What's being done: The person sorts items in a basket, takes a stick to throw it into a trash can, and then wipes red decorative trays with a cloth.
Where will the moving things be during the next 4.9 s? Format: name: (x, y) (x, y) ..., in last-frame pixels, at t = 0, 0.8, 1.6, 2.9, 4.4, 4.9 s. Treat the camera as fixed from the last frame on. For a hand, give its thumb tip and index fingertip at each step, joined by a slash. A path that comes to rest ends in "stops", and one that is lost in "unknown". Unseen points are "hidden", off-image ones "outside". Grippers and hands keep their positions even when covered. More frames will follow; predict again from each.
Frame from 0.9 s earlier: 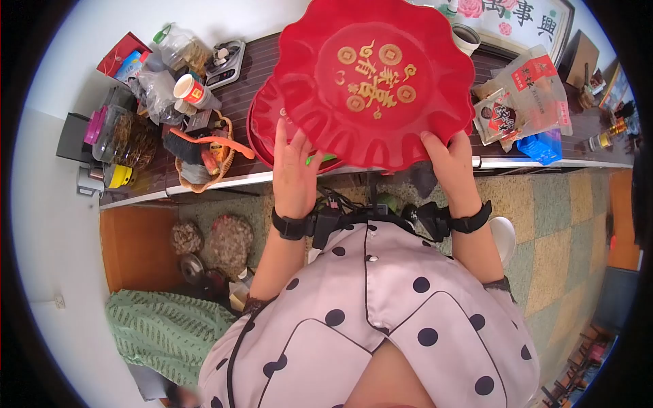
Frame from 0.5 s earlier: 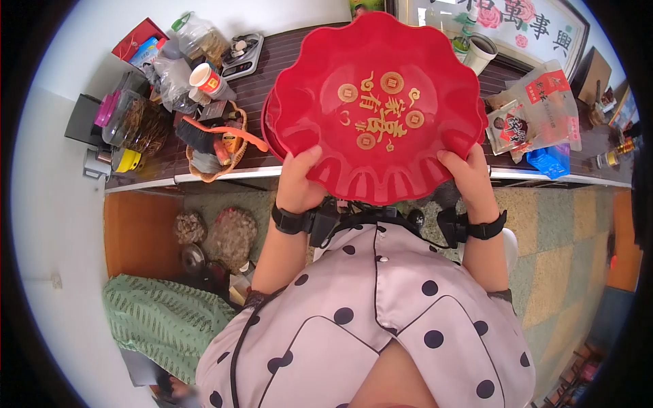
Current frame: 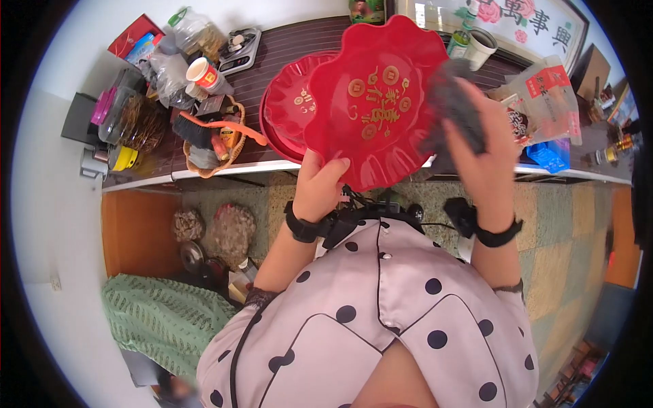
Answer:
large red scalloped tray: (375, 102) (395, 100) (401, 105) (385, 73) (327, 113) (347, 119)
dark gray cloth: (452, 107) (377, 109) (358, 146) (433, 180) (372, 121) (405, 106)
left hand: (344, 160)/(338, 123) (349, 179)/(350, 130) (356, 186)/(358, 136) (321, 144)/(330, 120) (330, 170)/(344, 125) (341, 169)/(346, 131)
right hand: (452, 124)/(463, 83) (387, 140)/(372, 101) (375, 167)/(360, 132) (432, 134)/(428, 117) (390, 160)/(366, 133) (411, 133)/(399, 89)

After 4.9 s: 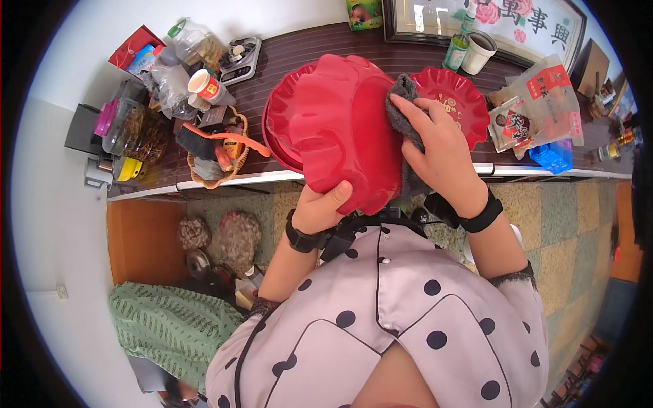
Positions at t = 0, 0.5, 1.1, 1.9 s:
large red scalloped tray: (347, 133) (348, 130) (346, 132) (362, 128)
dark gray cloth: (405, 117) (373, 152) (382, 145) (395, 134)
left hand: (342, 183)/(347, 145) (369, 190)/(375, 166) (369, 185)/(376, 172) (377, 204)/(386, 185)
right hand: (411, 144)/(398, 101) (397, 181)/(370, 145) (402, 173)/(378, 154) (414, 159)/(393, 134)

